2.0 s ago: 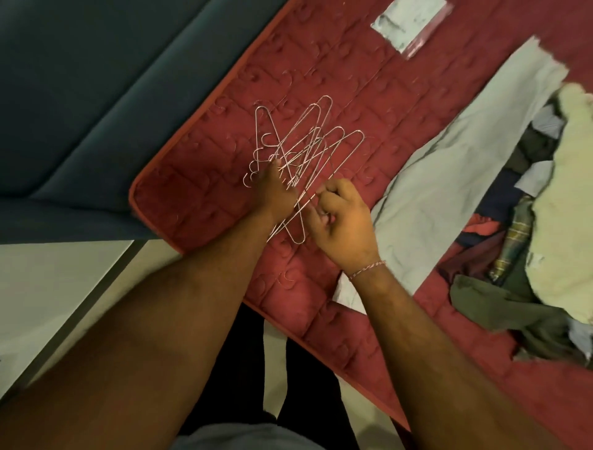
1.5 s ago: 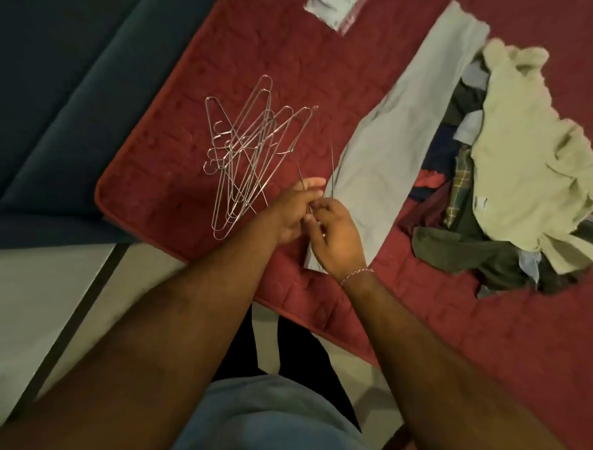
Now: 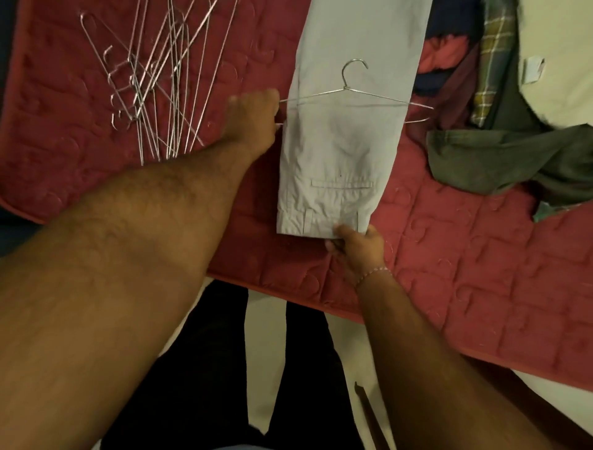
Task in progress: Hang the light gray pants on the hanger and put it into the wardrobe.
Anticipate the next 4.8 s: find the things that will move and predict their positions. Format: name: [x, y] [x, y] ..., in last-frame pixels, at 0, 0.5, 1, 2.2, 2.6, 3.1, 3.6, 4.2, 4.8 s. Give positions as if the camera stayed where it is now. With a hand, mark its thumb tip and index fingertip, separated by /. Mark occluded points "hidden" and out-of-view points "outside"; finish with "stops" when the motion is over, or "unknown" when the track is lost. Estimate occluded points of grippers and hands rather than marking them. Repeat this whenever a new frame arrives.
metal wire hanger: [347, 100] [397, 10] outside hidden hidden hidden hidden hidden hidden
light gray pants: [352, 97] [373, 58] outside hidden hidden hidden hidden hidden hidden
left hand: [271, 124]/[272, 113] [308, 21]/[299, 1] outside unknown
right hand: [336, 228]/[343, 221] [341, 231]/[344, 227] [511, 83]/outside unknown

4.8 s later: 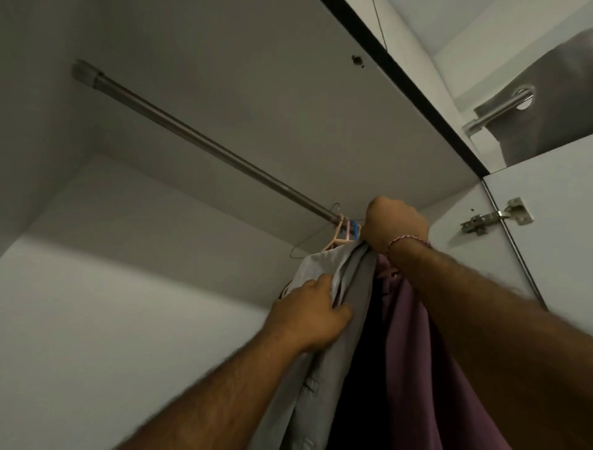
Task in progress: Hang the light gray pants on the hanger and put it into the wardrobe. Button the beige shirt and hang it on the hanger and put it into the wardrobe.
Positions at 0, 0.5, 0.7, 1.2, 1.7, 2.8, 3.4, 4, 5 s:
metal wire hanger: [330, 232] [324, 245] [329, 245] [435, 250] hidden hidden hidden hidden hidden
light gray pants: [320, 357] [316, 370] [330, 371] [403, 350] hidden hidden hidden hidden hidden
left hand: [351, 305]/[333, 289] [350, 320]/[337, 298] [362, 317]/[341, 274] outside unknown
right hand: [368, 225]/[374, 222] [366, 234]/[370, 233] [378, 235]/[379, 240] outside unknown

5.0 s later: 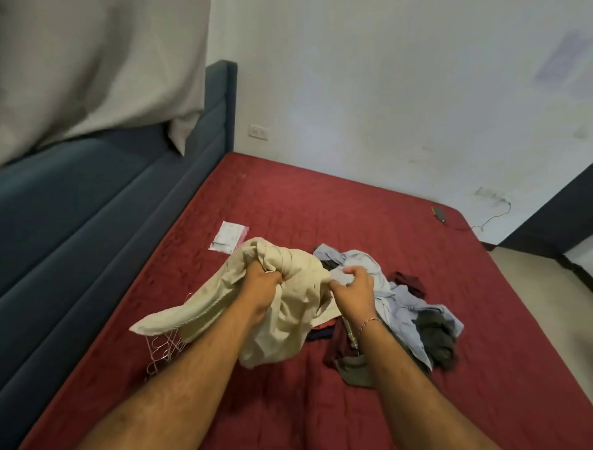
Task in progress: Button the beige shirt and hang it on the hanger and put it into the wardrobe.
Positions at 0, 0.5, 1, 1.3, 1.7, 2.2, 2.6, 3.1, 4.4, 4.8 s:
beige button-up shirt: [273, 302] [307, 316] [325, 308] [323, 306] [317, 317] [305, 312] [297, 332] [286, 313] [302, 272] [398, 350]
left hand: [278, 281]/[283, 262] [329, 292]/[329, 295] [357, 254]/[361, 270] [363, 255]/[365, 266] [374, 250]/[375, 259] [378, 252]/[372, 249] [347, 230]/[339, 254] [368, 247]/[378, 252] [101, 96]/[123, 102] [242, 248]/[242, 254]
right hand: [326, 280]/[337, 273] [356, 257]/[355, 255] [381, 256]/[383, 250] [379, 272]/[378, 256] [373, 287]/[363, 282] [356, 276]/[350, 272] [365, 245]/[365, 252] [368, 244]/[363, 215] outside outside

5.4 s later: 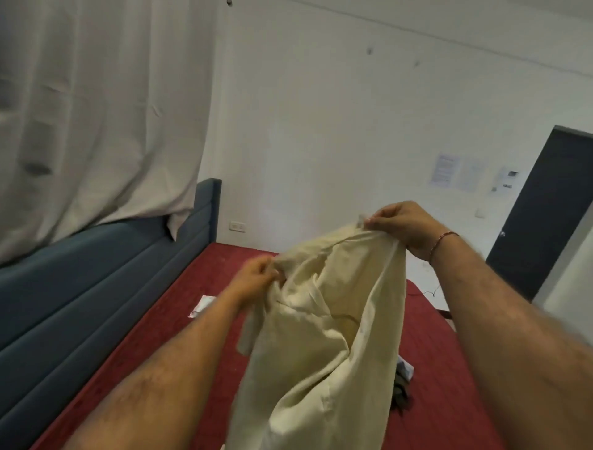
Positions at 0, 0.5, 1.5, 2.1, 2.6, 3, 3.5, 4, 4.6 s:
beige button-up shirt: [320, 343] [268, 361] [213, 324] [221, 352] [268, 315] outside outside outside outside
left hand: [277, 276]/[282, 275] [178, 280]/[179, 282] [150, 198]/[150, 204] [170, 242]/[172, 245] [247, 212]/[246, 216] [260, 399]/[258, 403] outside outside/[254, 449] outside
right hand: [365, 224]/[367, 229] [365, 233]/[369, 239] [329, 280]/[330, 286] [325, 297]/[323, 300] [349, 247]/[345, 248] [297, 428]/[296, 426] outside outside outside

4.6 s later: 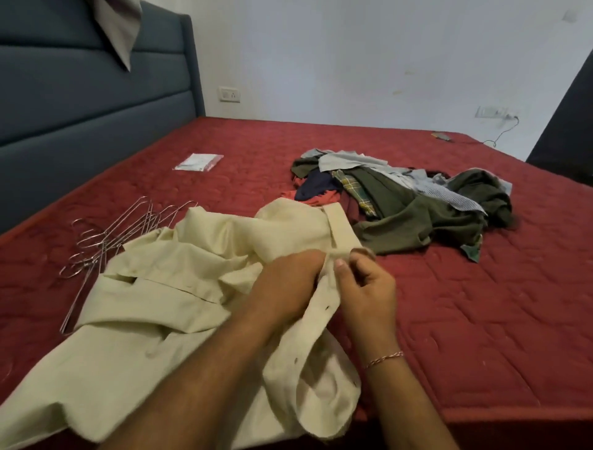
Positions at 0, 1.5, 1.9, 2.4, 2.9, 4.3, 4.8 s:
beige button-up shirt: [213, 320] [199, 347] [248, 271] [173, 337] [181, 341] [181, 352] [181, 348]
left hand: [333, 273]/[333, 268] [280, 304]/[284, 297] [250, 161]/[258, 169] [232, 317]/[233, 302] [258, 327]/[258, 320] [264, 335]/[267, 335] [260, 331]/[261, 332]
right hand: [338, 262]/[336, 276] [314, 309]/[329, 337] [311, 155]/[322, 177] [256, 330]/[266, 331] [268, 332]/[272, 328] [271, 333]/[273, 324] [282, 333]/[272, 325]

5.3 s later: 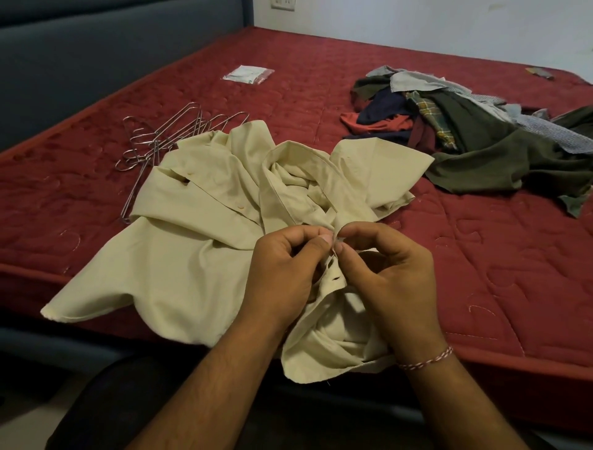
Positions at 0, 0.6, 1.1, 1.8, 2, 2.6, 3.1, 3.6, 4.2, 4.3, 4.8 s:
beige button-up shirt: [246, 241] [248, 240] [252, 240] [340, 151] [402, 30] [316, 194] [317, 203] [313, 205] [305, 205] stops
left hand: [326, 236]/[338, 238] [321, 234]/[331, 231] [367, 262]/[357, 216] [315, 4]/[326, 12] outside [329, 233]/[328, 219] [348, 240]/[341, 226] [354, 246]/[346, 237] [351, 247]/[342, 236] [351, 248]/[340, 235] [346, 251]/[340, 237]
right hand: [338, 245]/[341, 234] [345, 242]/[347, 244] [379, 232]/[361, 216] outside/[512, 13] outside [372, 237]/[372, 242] [366, 247]/[368, 248] [366, 250]/[365, 247] [369, 252]/[359, 245] [360, 257]/[358, 245] [349, 263]/[349, 245]

